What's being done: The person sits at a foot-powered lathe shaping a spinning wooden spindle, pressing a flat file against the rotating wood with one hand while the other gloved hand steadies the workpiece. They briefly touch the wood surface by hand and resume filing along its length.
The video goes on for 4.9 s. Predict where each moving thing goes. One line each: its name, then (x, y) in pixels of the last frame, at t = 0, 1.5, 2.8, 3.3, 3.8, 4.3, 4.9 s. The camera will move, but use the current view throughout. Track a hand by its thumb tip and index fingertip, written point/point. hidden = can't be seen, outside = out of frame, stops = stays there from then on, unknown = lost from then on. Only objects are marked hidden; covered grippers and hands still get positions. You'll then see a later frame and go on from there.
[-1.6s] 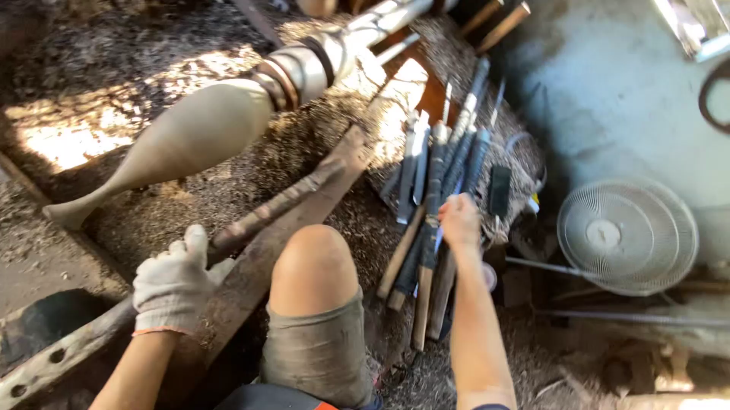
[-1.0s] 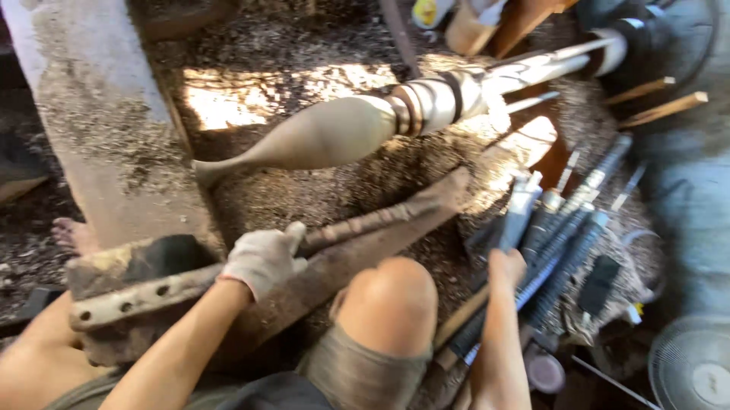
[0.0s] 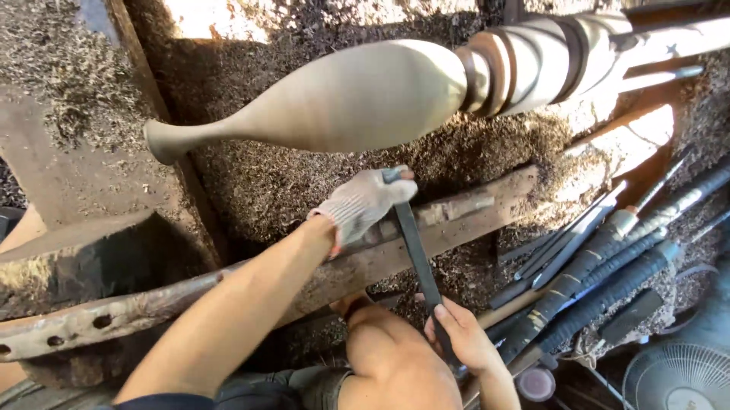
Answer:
flat dark metal file: (420, 262) (434, 256) (426, 254) (459, 248) (458, 248) (466, 249) (468, 250)
left hand: (417, 195)/(408, 189) (419, 155)/(420, 174) (398, 157)/(406, 175) (416, 161)/(424, 175) (419, 158)/(429, 175) (436, 153)/(443, 175) (445, 150)/(447, 170)
right hand: (436, 311)/(423, 296) (441, 315)/(452, 283) (444, 307)/(449, 278) (487, 296)/(481, 266) (481, 300)/(479, 270) (482, 304)/(485, 277) (479, 300)/(487, 274)

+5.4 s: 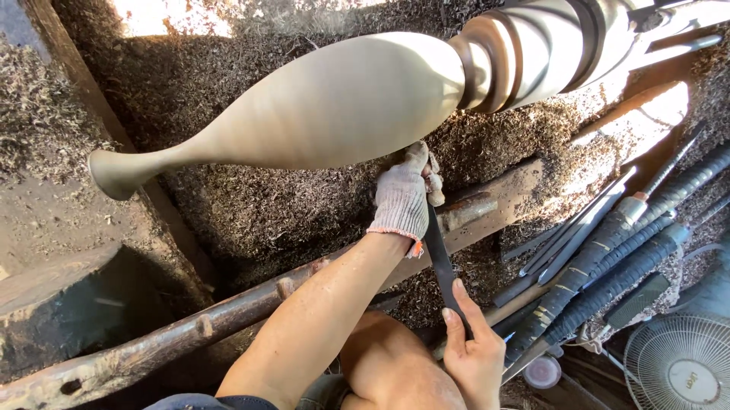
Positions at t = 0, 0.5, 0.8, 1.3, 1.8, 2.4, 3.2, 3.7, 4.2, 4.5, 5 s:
flat dark metal file: (440, 253) (438, 249) (435, 249) (428, 251) (438, 251) (459, 239) (455, 231) stops
left hand: (423, 138)/(427, 166) (398, 145)/(406, 164) (392, 152)/(401, 172) (378, 155)/(389, 175) (407, 149)/(410, 170) (424, 149)/(433, 163) (401, 138)/(413, 148) (411, 132)/(418, 153) (419, 125)/(423, 142) (420, 120)/(422, 139) (423, 124)/(424, 145)
right hand: (450, 310)/(460, 282) (462, 308)/(464, 276) (466, 306)/(463, 273) (458, 307)/(457, 274) (461, 314)/(467, 282) (497, 303)/(500, 269) (483, 281)/(481, 253) (477, 285)/(482, 258) (473, 283)/(480, 258) (469, 282)/(477, 256) (475, 283)/(482, 257)

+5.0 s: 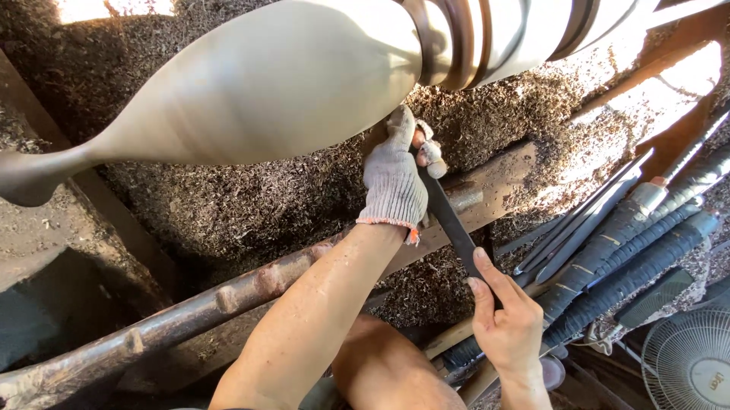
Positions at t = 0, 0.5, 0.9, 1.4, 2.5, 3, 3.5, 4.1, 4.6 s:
flat dark metal file: (449, 221) (447, 226) (446, 221) (419, 232) (453, 238) (450, 239) (453, 236) stops
left hand: (408, 104)/(411, 128) (391, 113)/(396, 130) (384, 136)/(399, 148) (386, 133)/(395, 152) (404, 142)/(413, 155) (399, 144)/(406, 163) (393, 153)/(403, 154) (396, 138)/(404, 154) (410, 133)/(416, 153)
right hand: (474, 279)/(481, 251) (477, 281)/(481, 250) (482, 280)/(482, 247) (447, 310)/(454, 277) (482, 295)/(480, 262) (486, 292)/(481, 258) (492, 285)/(483, 250) (490, 298)/(487, 262) (486, 294)/(489, 261)

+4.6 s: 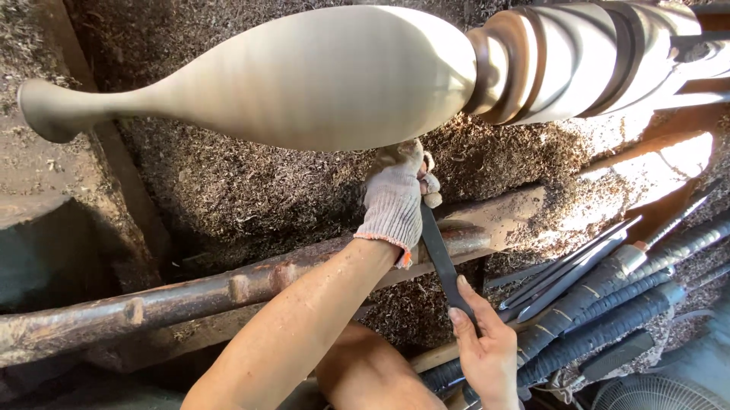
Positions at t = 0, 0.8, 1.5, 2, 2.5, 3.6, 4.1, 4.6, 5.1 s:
flat dark metal file: (437, 248) (468, 233) (467, 228) (472, 227) (475, 230) (454, 244) (484, 305) (409, 294) (308, 280)
wooden tool-rest pole with holes: (242, 287) (242, 287) (242, 287) (242, 287) (242, 287) (242, 287) (242, 287) (242, 287) (103, 253)
left hand: (417, 141)/(419, 161) (443, 136)/(454, 159) (440, 127)/(442, 143) (450, 123)/(454, 143) (451, 122)/(456, 138) (424, 166)/(420, 175) (414, 89)/(386, 38) (274, 129)/outside (222, 260)/(230, 208)
right hand: (454, 313)/(462, 282) (497, 294)/(500, 263) (488, 288)/(495, 260) (486, 288)/(497, 264) (490, 288)/(502, 264) (486, 320)/(486, 285) (474, 396)/(492, 364) unknown

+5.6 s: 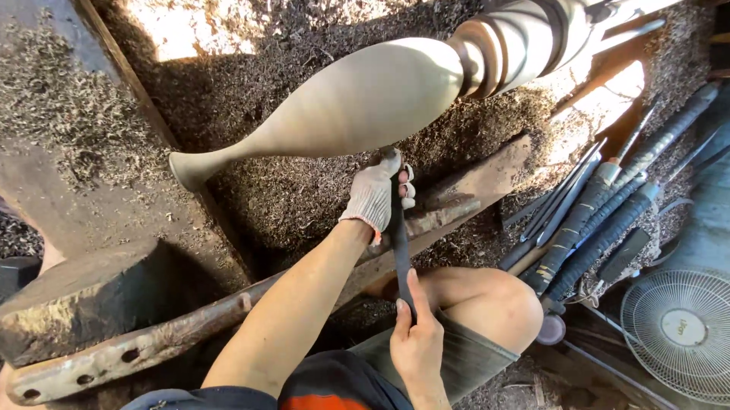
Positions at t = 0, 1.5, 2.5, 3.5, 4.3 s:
flat dark metal file: (400, 239) (416, 245) (413, 232) (388, 250) (347, 266)
left hand: (398, 154)/(400, 165) (374, 165)/(388, 173) (403, 144)/(409, 159) (364, 168)/(367, 174) (356, 167)/(353, 186)
right hand: (402, 302)/(412, 271) (431, 296)/(432, 265) (420, 288)/(427, 261) (410, 321)/(411, 287) (342, 323)/(356, 297)

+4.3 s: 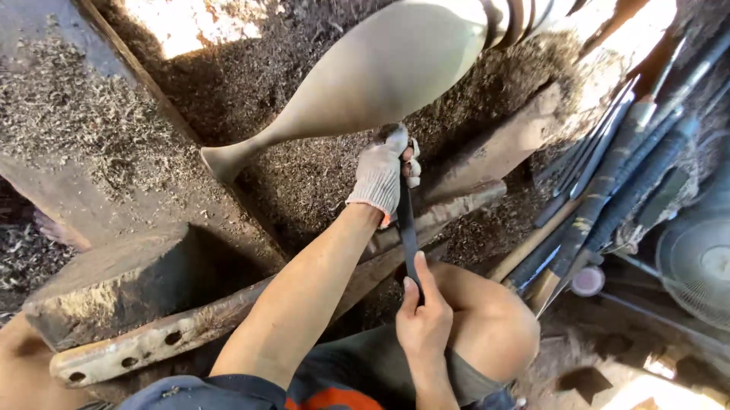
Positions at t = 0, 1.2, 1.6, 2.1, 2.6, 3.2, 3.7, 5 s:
flat dark metal file: (407, 225) (402, 225) (404, 224) (409, 218) (416, 212) (411, 221) (409, 227) (376, 241)
left hand: (404, 128)/(403, 148) (373, 134)/(372, 144) (378, 129)/(380, 145) (393, 126)/(397, 138) (409, 115)/(413, 134) (390, 122)/(393, 138) (383, 133)/(382, 140) (356, 140)/(360, 152)
right hand: (408, 279)/(419, 254) (418, 277)/(422, 249) (416, 277)/(423, 249) (420, 272)/(429, 248) (421, 268)/(431, 244) (423, 272)/(432, 246) (424, 274)/(427, 245) (385, 296)/(393, 267)

